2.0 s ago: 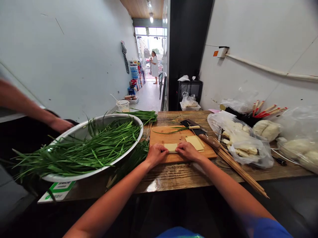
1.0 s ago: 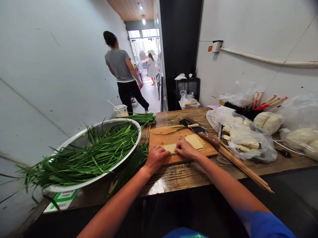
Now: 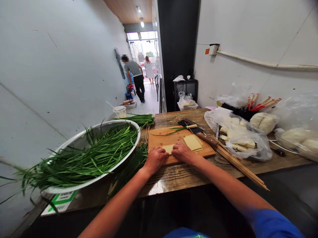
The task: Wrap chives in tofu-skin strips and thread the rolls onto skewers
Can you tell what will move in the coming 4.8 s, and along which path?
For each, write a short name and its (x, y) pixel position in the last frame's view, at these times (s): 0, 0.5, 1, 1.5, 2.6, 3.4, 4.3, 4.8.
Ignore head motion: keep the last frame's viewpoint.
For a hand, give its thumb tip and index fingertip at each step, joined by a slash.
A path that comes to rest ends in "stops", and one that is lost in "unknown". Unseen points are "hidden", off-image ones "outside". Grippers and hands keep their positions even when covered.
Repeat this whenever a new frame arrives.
right hand: (172, 153)/(175, 156) (172, 153)/(175, 157) (175, 152)/(173, 153) (174, 151)/(173, 152) (172, 153)/(174, 155) (173, 151)/(172, 152) (172, 152)/(174, 153) (171, 149)/(173, 150)

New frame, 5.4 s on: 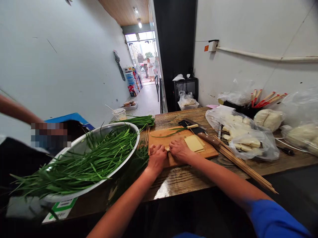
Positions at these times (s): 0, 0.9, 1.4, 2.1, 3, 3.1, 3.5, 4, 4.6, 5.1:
bamboo skewer: hidden hidden hidden (246, 166) (257, 171) (254, 170) (232, 170) (209, 171) (183, 171) (219, 135)
left hand: (166, 153)/(168, 155) (165, 149)/(166, 152) (165, 149)/(167, 149) stops
right hand: (171, 152)/(172, 152) (170, 148)/(171, 149) (169, 147)/(170, 147) (284, 183)/(276, 182) (296, 195)/(286, 188) (293, 194)/(283, 183) unknown

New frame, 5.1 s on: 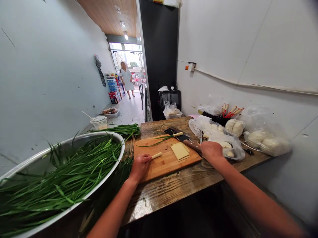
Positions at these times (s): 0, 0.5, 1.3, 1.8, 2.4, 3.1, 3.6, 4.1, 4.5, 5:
tofu-skin chive roll: (178, 134) (178, 128) (165, 174) (161, 169) (161, 169) (161, 169) (162, 170) (161, 169) (160, 168) (159, 167)
bamboo skewer: (201, 142) (204, 148) (211, 163) stops
bamboo skewer: (176, 137) (178, 132) (164, 182) (164, 185) (164, 185) (163, 186) (164, 186) (162, 185) (161, 183) (159, 182)
right hand: (198, 145)/(202, 149) (182, 132)/(182, 133) (168, 189)/(166, 193) (163, 182)/(161, 186) (163, 182)/(161, 187) (162, 182)/(159, 187) (164, 183)/(161, 187) (162, 182)/(160, 186) (161, 180)/(159, 183) (159, 179)/(158, 178)

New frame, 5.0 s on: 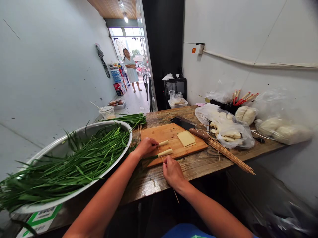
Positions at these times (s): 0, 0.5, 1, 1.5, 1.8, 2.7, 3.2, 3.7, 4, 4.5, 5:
small bunch of green chives: hidden hidden hidden hidden hidden (151, 144) (149, 134) (165, 125) (166, 131) stops
tofu-skin strip: (163, 143) (163, 144) (163, 143) (163, 144) (163, 143) (160, 139) (160, 132) (178, 123) (179, 126) stops
tofu-skin chive roll: (165, 153) (163, 149) (162, 147) (162, 147) (162, 147) (162, 142) (160, 134) (179, 124) (180, 128) stops
bamboo skewer: (165, 167) (163, 163) (161, 159) (159, 154) (161, 156) (161, 150) (158, 139) (181, 127) stops
tofu-skin strip: hidden hidden hidden hidden hidden (185, 138) (185, 138) (185, 138) (183, 138) (185, 137) (158, 148)
left hand: (156, 146)/(160, 145) (157, 146)/(160, 146) (156, 145)/(160, 146) (156, 146)/(159, 146) (156, 146)/(159, 147) (150, 148)/(153, 144) (145, 140)/(148, 138) unknown
right hand: (166, 164)/(164, 163) (163, 159)/(162, 158) (161, 156)/(162, 153) (164, 156)/(163, 154) (163, 160)/(163, 159) (164, 153)/(164, 154) (161, 141)/(161, 142) (183, 129)/(183, 129) (185, 138)/(184, 137) (187, 130)/(185, 132) (164, 155)/(162, 153)

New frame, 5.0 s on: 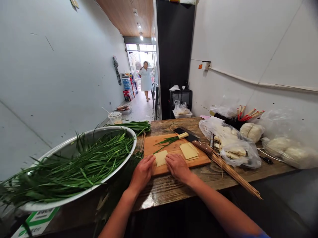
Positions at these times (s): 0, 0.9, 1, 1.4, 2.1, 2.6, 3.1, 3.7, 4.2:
tofu-skin strip: (161, 158) (159, 164) stops
small bunch of green chives: hidden hidden hidden (112, 149) (109, 146) (108, 144) (112, 142) (116, 141) (115, 141)
left hand: (154, 165)/(157, 158) (80, 178)/(89, 175) (81, 174)/(86, 174) (89, 163)/(94, 164) (103, 151)/(107, 149) (107, 146)/(113, 144) (113, 144)/(112, 149) (119, 142)/(117, 147) (118, 143)/(119, 148)
right hand: (166, 166)/(164, 163) (124, 146)/(125, 147) (122, 150)/(121, 149) (120, 150)/(121, 149) (118, 147)/(120, 148) (113, 142)/(116, 143) (127, 141)/(117, 132) (124, 142)/(119, 136) (119, 140)/(121, 140)

